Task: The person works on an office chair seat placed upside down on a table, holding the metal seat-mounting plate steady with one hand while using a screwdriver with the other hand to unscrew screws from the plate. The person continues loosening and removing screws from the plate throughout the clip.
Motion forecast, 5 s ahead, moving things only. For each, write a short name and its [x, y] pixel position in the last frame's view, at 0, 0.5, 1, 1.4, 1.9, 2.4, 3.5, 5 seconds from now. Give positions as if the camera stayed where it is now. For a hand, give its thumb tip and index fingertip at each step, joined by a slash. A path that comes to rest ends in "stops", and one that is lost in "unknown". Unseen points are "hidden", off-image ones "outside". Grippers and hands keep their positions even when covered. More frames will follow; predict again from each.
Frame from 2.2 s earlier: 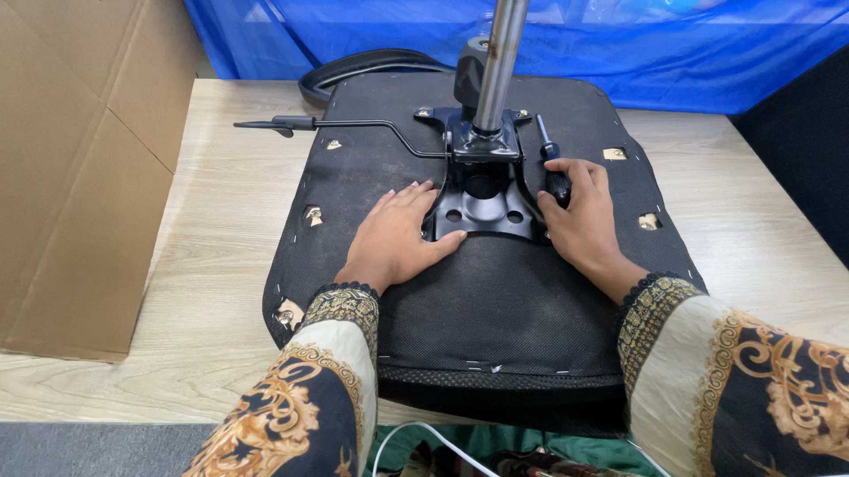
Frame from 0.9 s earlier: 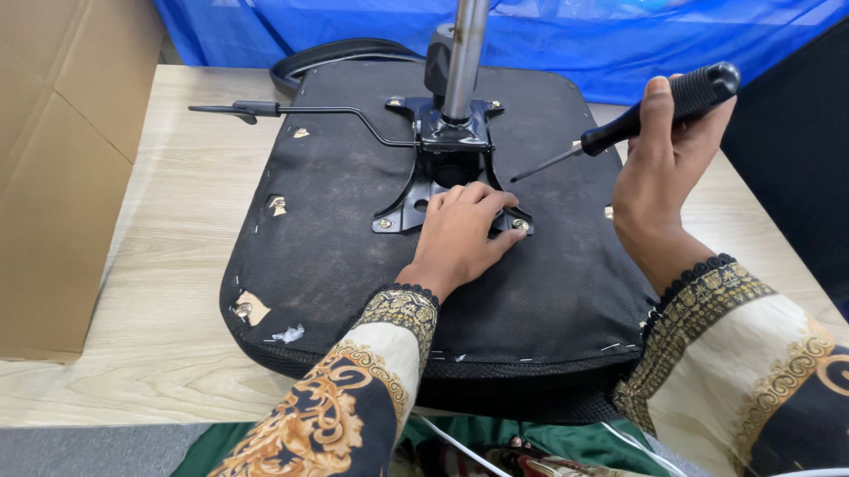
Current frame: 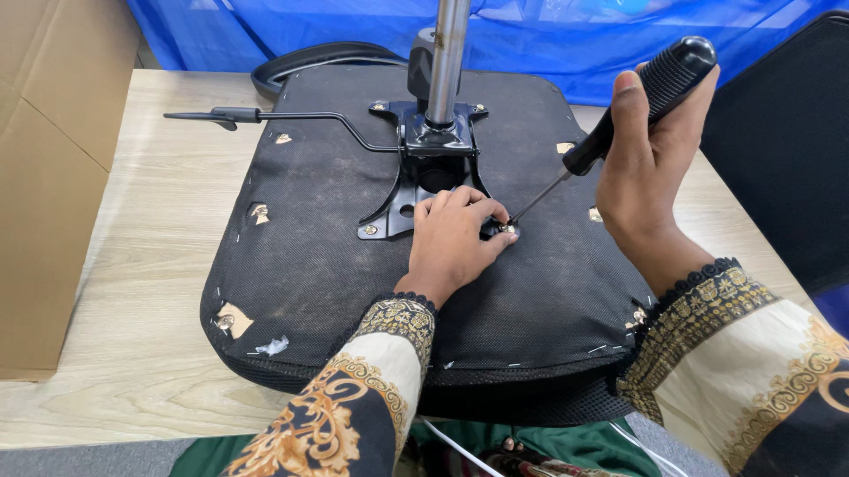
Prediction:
black-handled screwdriver: [613, 130] [589, 132] [567, 116] [571, 116] [537, 101] [546, 108] [554, 115] [553, 113]
right hand: [626, 82]/[636, 89] [592, 85]/[640, 54] [553, 83]/[604, 21] [559, 72]/[599, 23] [514, 52]/[526, 9] [552, 42]/[538, 30] [572, 18]/[555, 34] [606, 10]/[560, 34]

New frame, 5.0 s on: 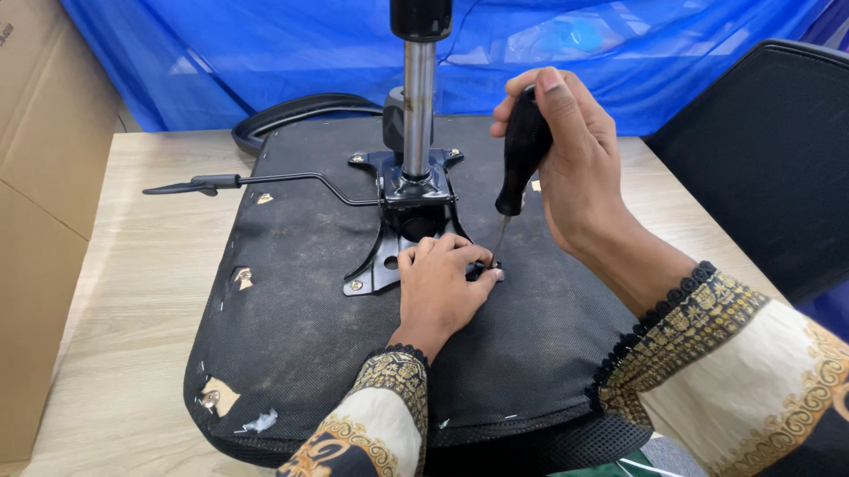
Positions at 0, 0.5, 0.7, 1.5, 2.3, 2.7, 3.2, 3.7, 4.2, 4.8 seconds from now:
right hand: [555, 78]/[517, 97] [551, 74]/[530, 90] [548, 87]/[538, 82] [538, 99]/[511, 95] [524, 108]/[506, 92] [510, 119]/[502, 100] [515, 106]/[501, 97] [493, 112]/[489, 100] [519, 110]/[506, 103] [530, 106]/[510, 89]

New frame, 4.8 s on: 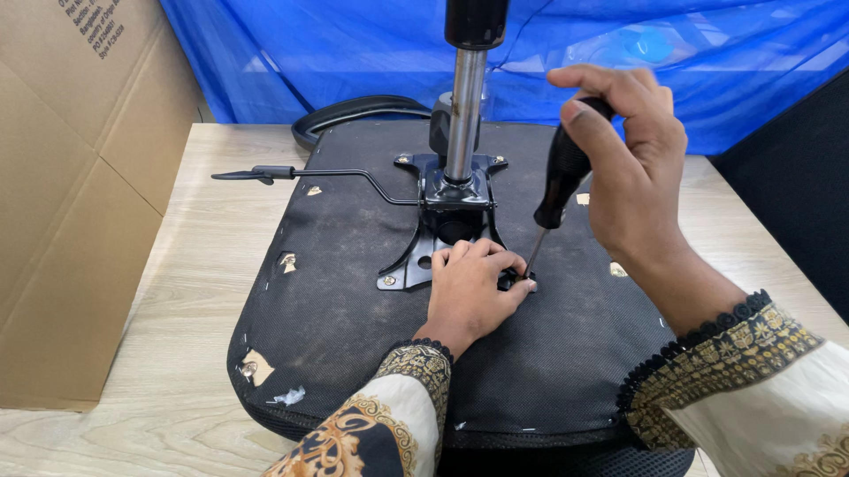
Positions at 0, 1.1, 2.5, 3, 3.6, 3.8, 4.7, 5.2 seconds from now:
right hand: [574, 108]/[555, 90] [544, 122]/[534, 98] [587, 93]/[552, 94] [594, 97]/[565, 95] [597, 107]/[574, 101] [571, 110]/[569, 92] [612, 113]/[563, 102] [584, 105]/[579, 79]

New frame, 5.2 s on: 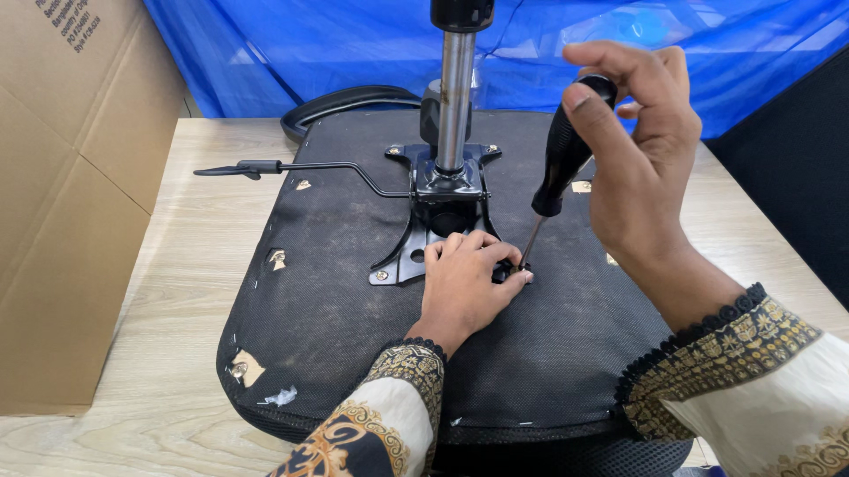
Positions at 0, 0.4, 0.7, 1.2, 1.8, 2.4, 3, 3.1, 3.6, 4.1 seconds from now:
black-handled screwdriver: [560, 167] [565, 168] [562, 167] [569, 167] [561, 167] [575, 167] [597, 169] [597, 168] [602, 174] [612, 175]
brass screw: [521, 268] [522, 267] [522, 266] [522, 266] [520, 268] [532, 266] [554, 275] [554, 276] [563, 275] [564, 276]
right hand: [576, 92]/[570, 65] [620, 82]/[572, 79] [593, 91]/[578, 58] [584, 90]/[584, 77] [581, 95]/[567, 79] [593, 100]/[582, 69] [636, 81]/[614, 48] [654, 95]/[619, 75] [644, 91]/[628, 51] [651, 99]/[631, 54]

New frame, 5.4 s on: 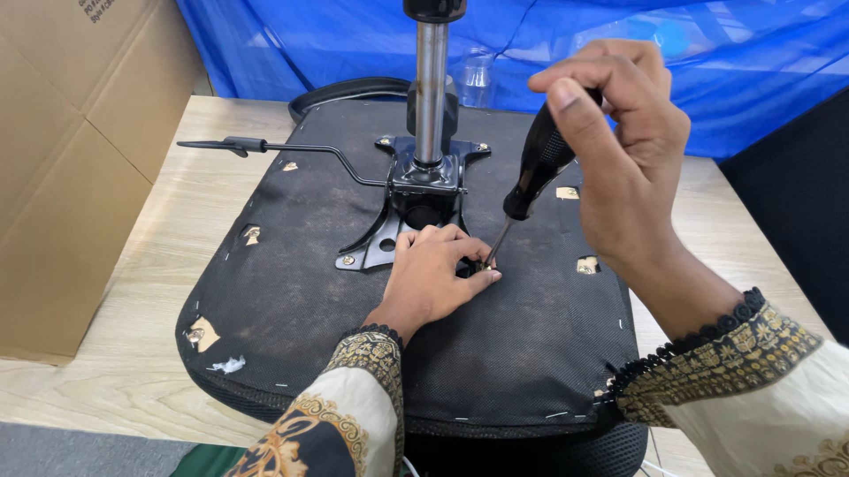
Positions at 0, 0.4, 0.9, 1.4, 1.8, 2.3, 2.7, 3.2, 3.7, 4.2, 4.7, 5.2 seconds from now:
black-handled screwdriver: [535, 172] [526, 170] [523, 171] [517, 177] [507, 168] [510, 165] [506, 163] [508, 162] [504, 163] [510, 160] stops
brass screw: [487, 265] [472, 261] [467, 269] [466, 269] [467, 266] [467, 265] [465, 260] [472, 262] [468, 262] [470, 258] stops
right hand: [557, 90]/[537, 90] [583, 90]/[542, 82] [580, 95]/[549, 72] [575, 106]/[534, 95] [531, 93]/[513, 70] [507, 93]/[512, 82] [518, 89]/[509, 69] [525, 79]/[511, 69] [530, 84]/[514, 72] [540, 76]/[520, 64] [564, 69]/[521, 55] [552, 82]/[536, 46]

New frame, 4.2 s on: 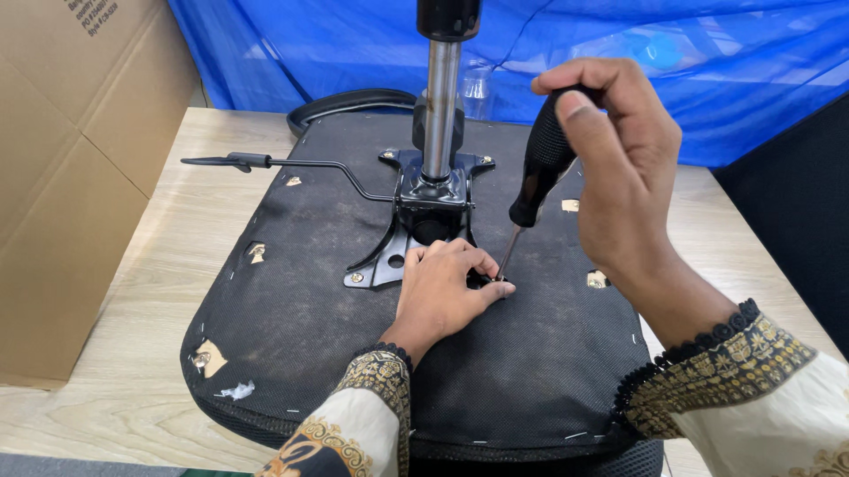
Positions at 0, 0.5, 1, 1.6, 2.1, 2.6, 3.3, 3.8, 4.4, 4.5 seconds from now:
left hand: [509, 293]/[491, 283] [510, 292]/[498, 282] [505, 294]/[504, 280] [505, 294]/[500, 282] [507, 294]/[504, 278] [505, 293]/[501, 280] [508, 293]/[505, 279] [507, 294]/[506, 272] [507, 294]/[505, 279] [507, 294]/[505, 279]
right hand: [572, 96]/[550, 83] [598, 89]/[553, 74] [584, 102]/[567, 65] [575, 103]/[537, 78] [561, 107]/[535, 79] [581, 81]/[557, 72] [589, 89]/[541, 82] [573, 99]/[540, 95] [555, 86]/[532, 85] [537, 92]/[525, 86]

